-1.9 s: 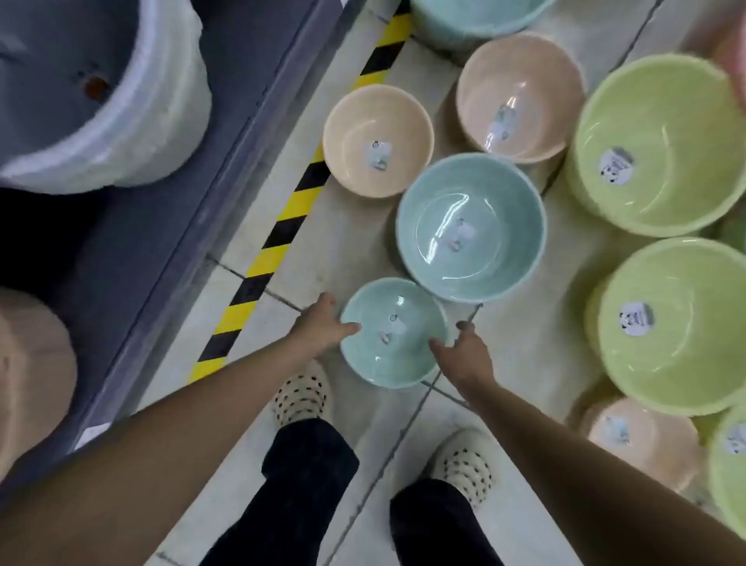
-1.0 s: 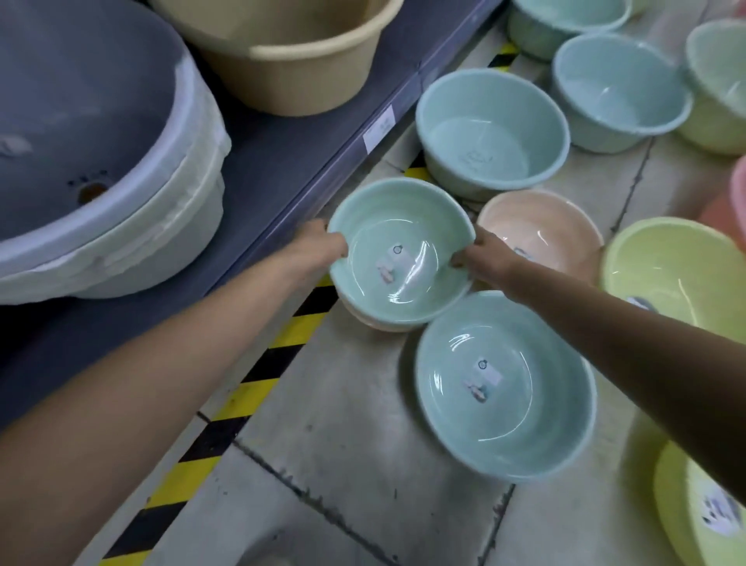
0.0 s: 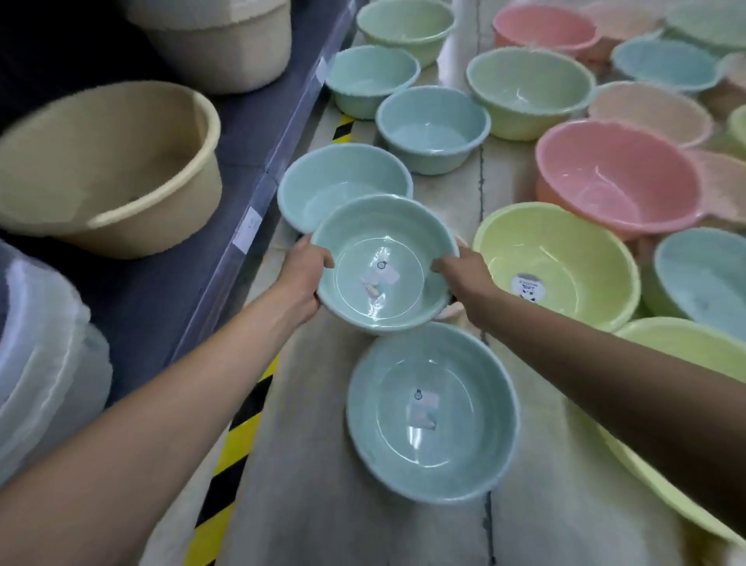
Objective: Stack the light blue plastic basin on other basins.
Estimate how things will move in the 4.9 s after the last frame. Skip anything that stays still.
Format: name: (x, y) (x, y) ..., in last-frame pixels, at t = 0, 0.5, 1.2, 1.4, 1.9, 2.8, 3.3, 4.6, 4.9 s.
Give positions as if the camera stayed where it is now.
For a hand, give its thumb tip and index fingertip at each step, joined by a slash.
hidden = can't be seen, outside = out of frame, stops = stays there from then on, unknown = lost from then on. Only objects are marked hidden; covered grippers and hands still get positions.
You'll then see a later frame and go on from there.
small light blue basin: (384, 263) outside outside outside outside outside outside hidden hidden
left hand: (332, 269)/(341, 235) outside outside outside outside outside outside unknown
right hand: (436, 268)/(429, 260) outside outside outside outside outside outside unknown

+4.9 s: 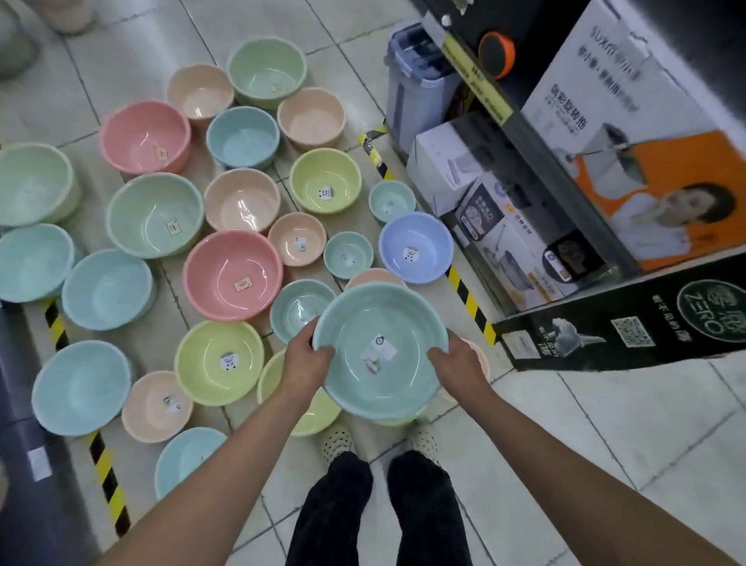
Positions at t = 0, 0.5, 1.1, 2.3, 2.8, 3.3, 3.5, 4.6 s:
small light blue basin: (380, 350) (374, 283) (354, 268) (352, 221) (349, 232) (350, 224) (359, 207) (373, 194)
left hand: (328, 353)/(337, 319) (328, 292)/(335, 280) (313, 275)/(320, 266) (333, 228)/(334, 223) (334, 241)/(333, 235) (332, 233)/(331, 222) (339, 215)/(339, 207) (357, 205)/(357, 204)
right hand: (435, 351)/(426, 331) (420, 267)/(407, 256) (392, 253)/(383, 244) (370, 212)/(368, 210) (369, 220)/(366, 215) (371, 215)/(368, 203) (379, 200)/(378, 194) (392, 201)/(388, 196)

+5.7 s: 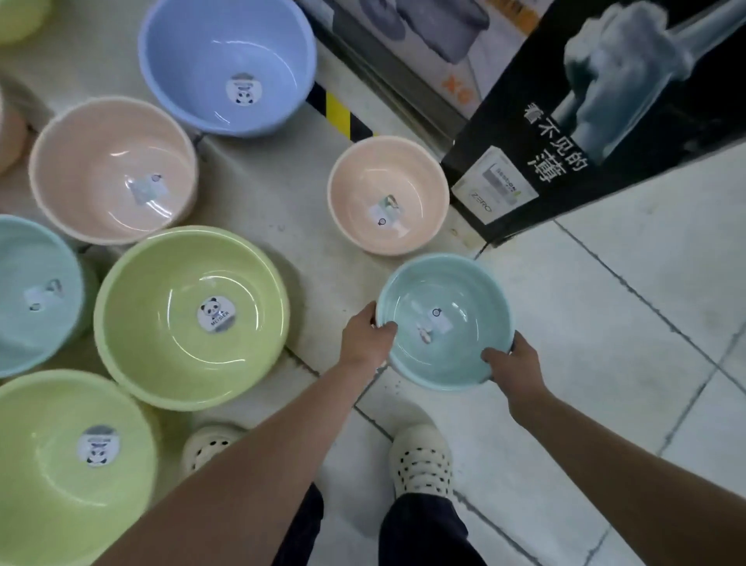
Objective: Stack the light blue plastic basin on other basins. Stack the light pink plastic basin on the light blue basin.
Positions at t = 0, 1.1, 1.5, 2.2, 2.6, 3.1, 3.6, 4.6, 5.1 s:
small light pink basin: (388, 195) (383, 192) (226, 163) hidden outside outside outside outside outside
left hand: (388, 330)/(397, 316) (344, 222)/(341, 216) (192, 226)/(198, 200) outside outside outside outside outside outside
right hand: (483, 357)/(483, 339) (414, 210)/(434, 209) (325, 207)/(325, 185) outside outside outside outside outside outside

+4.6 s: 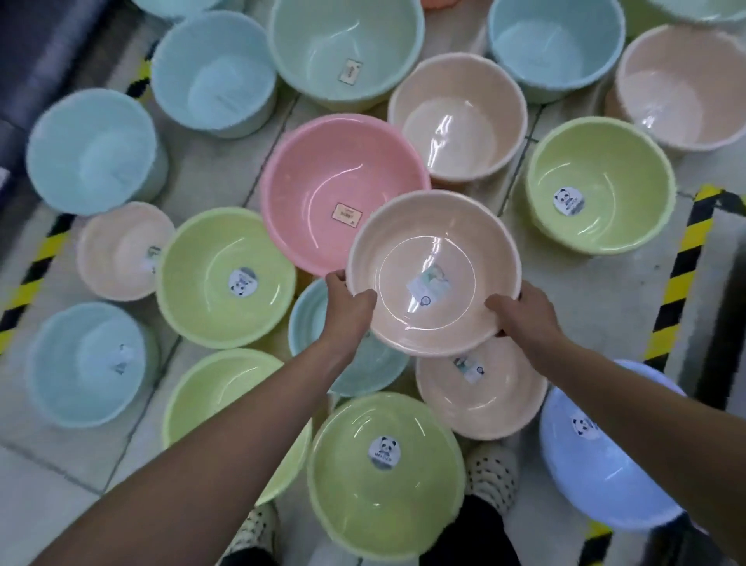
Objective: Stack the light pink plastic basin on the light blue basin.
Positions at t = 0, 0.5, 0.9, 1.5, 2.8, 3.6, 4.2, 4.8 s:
small light pink basin: (434, 273) (124, 386) outside outside (103, 251) (38, 292) (64, 373) (74, 371)
left hand: (372, 297)/(355, 274) (33, 443)/(35, 407) outside outside (64, 248)/(73, 242) outside (23, 372)/(28, 358) (33, 355)/(40, 350)
right hand: (493, 304)/(490, 299) (199, 387)/(212, 365) outside outside (121, 280)/(148, 271) (86, 315)/(92, 307) (85, 389)/(102, 338) (100, 382)/(124, 350)

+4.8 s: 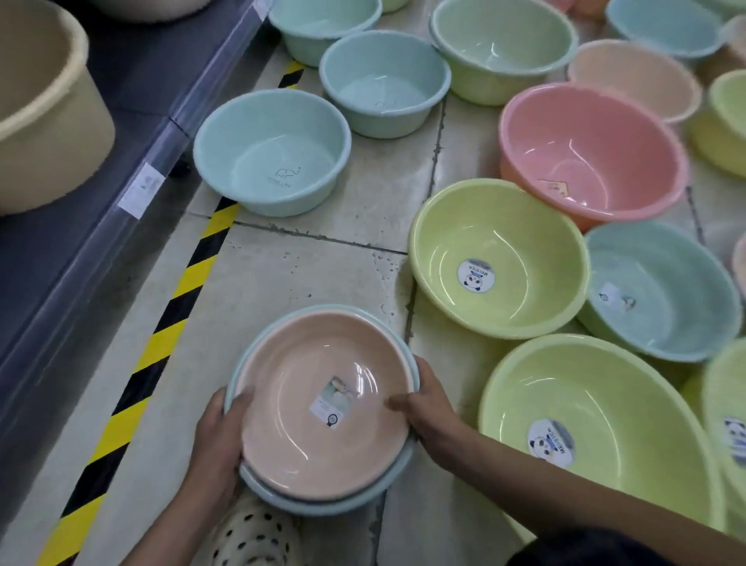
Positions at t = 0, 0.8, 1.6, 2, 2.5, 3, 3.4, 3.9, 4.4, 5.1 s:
small light pink basin: (325, 404) outside (672, 269) (666, 286) (703, 264) outside outside outside outside outside
medium light blue basin: (324, 420) outside (685, 270) (678, 285) (720, 264) outside outside outside outside outside
left hand: (254, 394)/(256, 387) (684, 161)/(662, 181) (615, 237)/(614, 230) (617, 253)/(608, 242) (639, 229)/(643, 213) outside outside outside outside outside
right hand: (385, 405)/(391, 357) outside (739, 311)/(743, 314) (716, 323)/(721, 322) outside outside outside outside outside outside

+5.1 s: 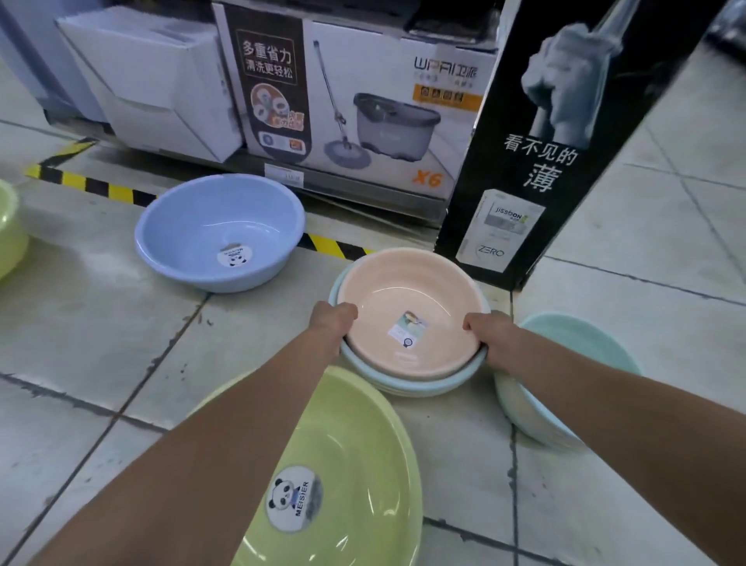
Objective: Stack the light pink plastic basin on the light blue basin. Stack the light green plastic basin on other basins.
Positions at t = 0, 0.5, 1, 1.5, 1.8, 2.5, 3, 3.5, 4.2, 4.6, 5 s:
light green panda basin: (315, 478) (315, 478) (291, 514) (181, 337) (183, 196) (216, 243) (179, 310) outside outside outside hidden
medium light blue basin: (410, 327) (398, 339) (398, 339) (398, 339) (398, 339) (398, 339) (398, 339) hidden hidden hidden hidden
periwinkle panda basin: (220, 231) (220, 231) (220, 231) (220, 231) (220, 231) (220, 231) (205, 389) hidden hidden hidden hidden
left hand: (357, 313)/(344, 311) (307, 306)/(289, 317) (174, 519)/(176, 476) (47, 390)/(51, 356) (99, 231)/(75, 217) (144, 273)/(127, 276) (89, 375)/(96, 349) outside unknown
right hand: (465, 323)/(469, 320) (429, 307)/(438, 283) (390, 489)/(381, 460) (272, 366)/(273, 328) (272, 216)/(275, 204) (281, 247)/(294, 241) (257, 318)/(259, 304) (81, 496)/(56, 483) outside outside outside

